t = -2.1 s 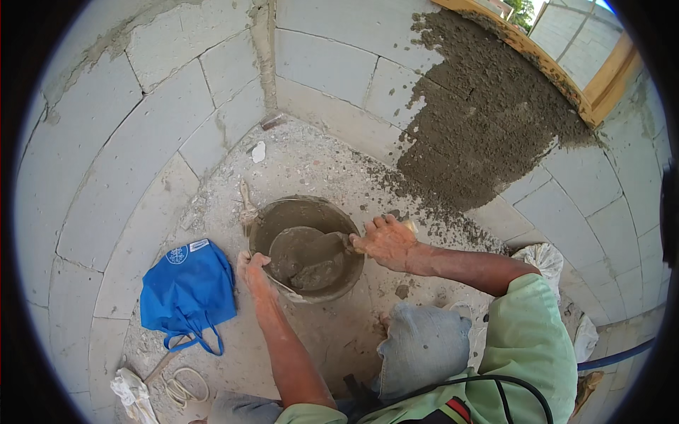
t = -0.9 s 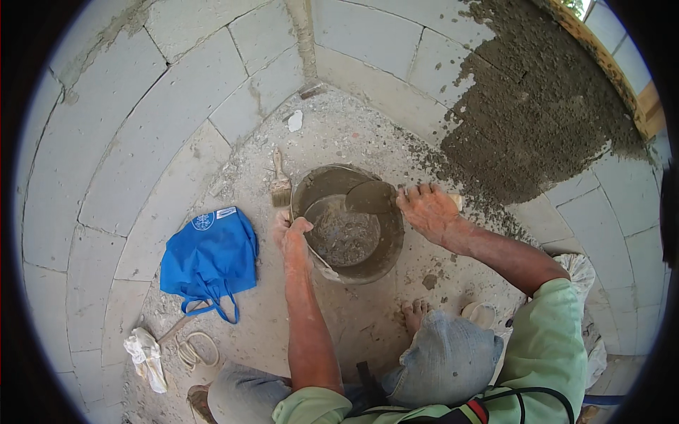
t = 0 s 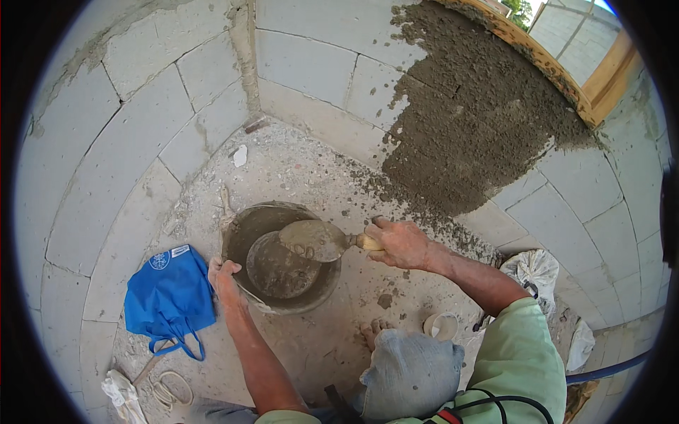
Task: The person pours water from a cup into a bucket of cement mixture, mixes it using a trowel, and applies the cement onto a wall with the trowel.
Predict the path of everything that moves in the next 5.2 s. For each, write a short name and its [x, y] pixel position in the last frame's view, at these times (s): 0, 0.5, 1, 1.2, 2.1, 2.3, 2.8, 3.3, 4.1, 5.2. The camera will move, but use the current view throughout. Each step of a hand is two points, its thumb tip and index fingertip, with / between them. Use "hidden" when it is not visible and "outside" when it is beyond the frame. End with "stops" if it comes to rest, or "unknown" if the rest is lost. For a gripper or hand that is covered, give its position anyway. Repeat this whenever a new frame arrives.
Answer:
dark cement bucket: [281, 258] [271, 265] [282, 258] [290, 253] [291, 254] [294, 250] [293, 253] [301, 253] stops
trowel with wooden handle: [337, 242] [371, 210] [418, 172] [377, 210] [338, 246] [371, 215] [425, 172] [330, 247] [454, 102] [341, 237]
left hand: [234, 266]/[226, 263] [223, 280]/[216, 278] [234, 272]/[226, 266] [244, 265]/[236, 258] [249, 265]/[240, 259] [250, 262]/[241, 256] [254, 257]/[247, 249] [265, 259]/[254, 244] [255, 260]/[246, 255] [262, 257]/[251, 251]
right hand: [370, 261]/[371, 240] [395, 207]/[400, 207] [437, 191]/[449, 182] [405, 225]/[409, 207] [376, 251]/[371, 232] [400, 209]/[398, 205] [450, 189]/[460, 179] [361, 249]/[348, 235] [464, 123]/[471, 132] [374, 242]/[361, 224]

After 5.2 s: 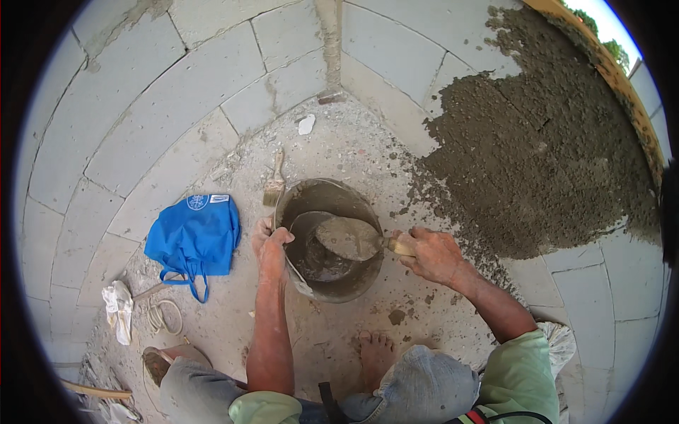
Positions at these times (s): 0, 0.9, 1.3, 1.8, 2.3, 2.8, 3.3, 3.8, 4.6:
trowel with wooden handle: [373, 242] [516, 211] [385, 243] [374, 242] [519, 82] [440, 257] [368, 251] [363, 233] [509, 266]
left hand: [287, 235]/[278, 226] [270, 230]/[264, 222] [286, 234]/[280, 220] [282, 232]/[275, 223] [273, 234]/[267, 225] [280, 228]/[276, 217] [294, 232]/[289, 217] [275, 231]/[268, 221] [279, 227]/[270, 218]
right hand: [405, 259]/[400, 235] [527, 246]/[539, 224] [411, 262]/[400, 240] [402, 260]/[398, 233] [540, 127]/[536, 139] [457, 288]/[469, 267] [398, 265]/[388, 245] [404, 256]/[403, 229] [508, 300]/[514, 302]

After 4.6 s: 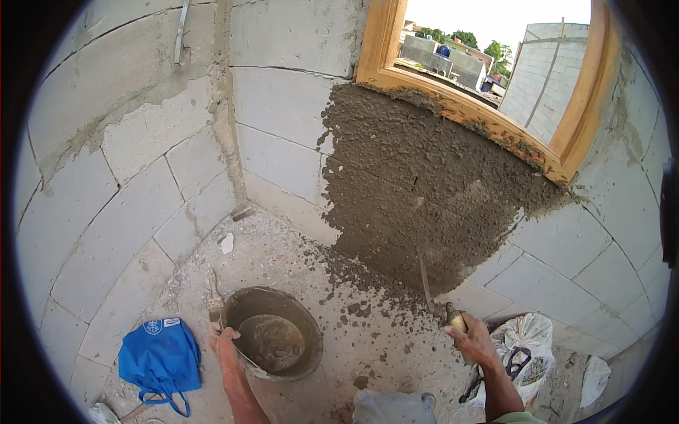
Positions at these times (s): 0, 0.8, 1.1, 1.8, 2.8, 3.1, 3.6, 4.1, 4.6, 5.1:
trowel with wooden handle: [434, 303] [499, 263] [535, 226] [426, 156] [285, 195] [306, 325] [312, 337] [313, 345] stops
right hand: [444, 329]/[454, 327] [488, 293]/[490, 292] [509, 243]/[523, 244] [389, 171]/[409, 178] [269, 231]/[285, 227] [324, 347]/[332, 331] [321, 368]/[335, 352] [324, 379]/[336, 360] [328, 381]/[338, 365] [323, 381]/[331, 365]

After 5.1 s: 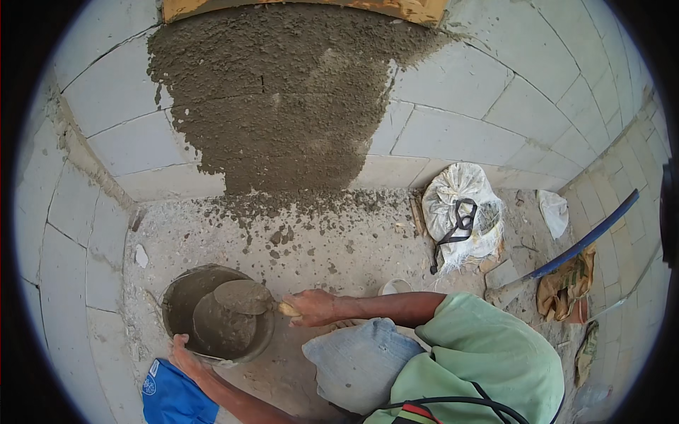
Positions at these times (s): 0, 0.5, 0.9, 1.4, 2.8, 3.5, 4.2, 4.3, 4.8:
dark cement bucket: [219, 314] [212, 322] [227, 334] [280, 360] [301, 372] [299, 373] [302, 372] stops
trowel with wooden handle: [263, 302] [260, 302] [309, 288] [308, 326] [312, 383] [316, 372] [316, 375] [318, 393] [316, 374]
left hand: [184, 337]/[182, 336] [179, 346]/[180, 341] [225, 378]/[217, 372] [283, 404]/[278, 400] [314, 414]/[297, 408] [308, 413]/[301, 408] [313, 414]/[305, 409] [313, 415]/[304, 409] [315, 413]/[288, 413]
right hand: [295, 326]/[291, 305] [293, 328]/[288, 306] [336, 320]/[338, 295] [342, 329]/[324, 313] [348, 389]/[350, 374] [357, 383]/[341, 367] [357, 388]/[340, 375] [355, 395]/[339, 382] [355, 372]/[333, 359]

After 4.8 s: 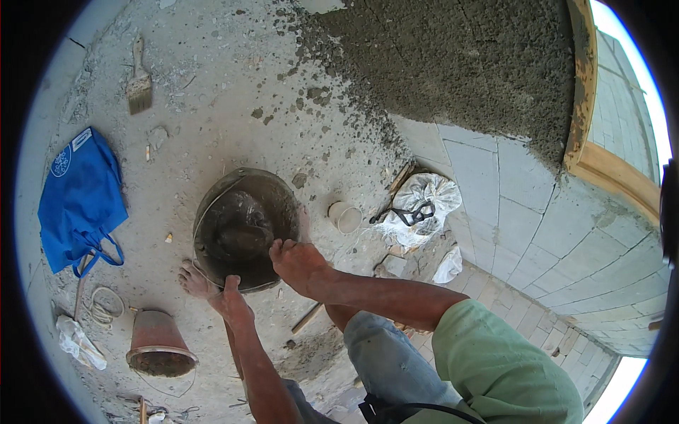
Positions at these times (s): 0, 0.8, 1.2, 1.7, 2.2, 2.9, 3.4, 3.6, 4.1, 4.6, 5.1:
trowel with wooden handle: [261, 244] [403, 66] [400, 66] [376, 125] [328, 142] stops
small white plastic cup: [345, 217] [345, 217] [345, 217] [345, 217] [345, 217] [345, 219] [344, 217] [322, 226] [323, 226] [312, 233] [350, 211]
left hand: [234, 279]/[202, 263] [232, 281]/[223, 265] [233, 285]/[225, 271] [233, 281]/[225, 267] [226, 285]/[218, 276] [224, 283]/[216, 272] [229, 278]/[222, 269] [233, 277]/[225, 266] [234, 277]/[224, 264] [232, 281]/[221, 268] [228, 280]/[216, 271]
right hand: [291, 262]/[281, 238] [408, 100]/[416, 79] [408, 98]/[414, 80] [376, 154]/[385, 140] [361, 193]/[360, 180] [362, 228]/[357, 219] [368, 232]/[362, 220] [350, 244]/[346, 232] [346, 246]/[342, 234] [336, 254]/[333, 240] [363, 229]/[360, 219]

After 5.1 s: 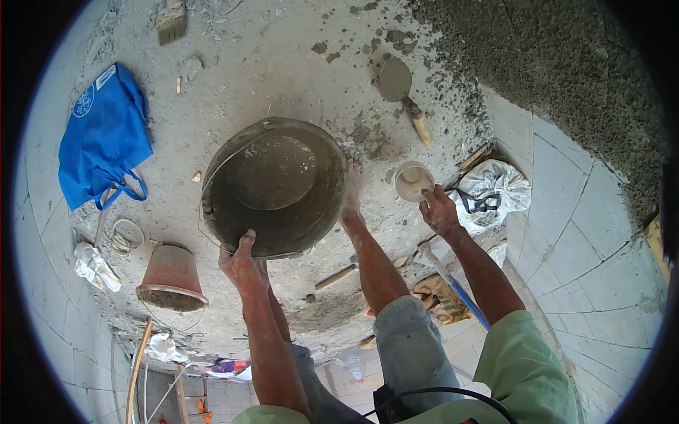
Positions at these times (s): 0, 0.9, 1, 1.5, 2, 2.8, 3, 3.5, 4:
dark cement bucket: [275, 188] [274, 188] [279, 184] [289, 232] outside outside outside outside [409, 361]
trowel with wooden handle: [404, 98] [410, 95] [411, 96] [482, 279] outside outside outside [428, 405] [376, 334]
left hand: [251, 235]/[240, 221] [256, 241]/[242, 225] [258, 243]/[246, 227] [261, 302]/[253, 286] outside outside outside outside outside/[389, 419]
right hand: [423, 205]/[423, 192] [405, 123]/[421, 106] [403, 126]/[419, 112] [448, 283]/[471, 260] [393, 407]/[392, 395] outside outside [544, 380]/[550, 364] [480, 220]/[482, 213]

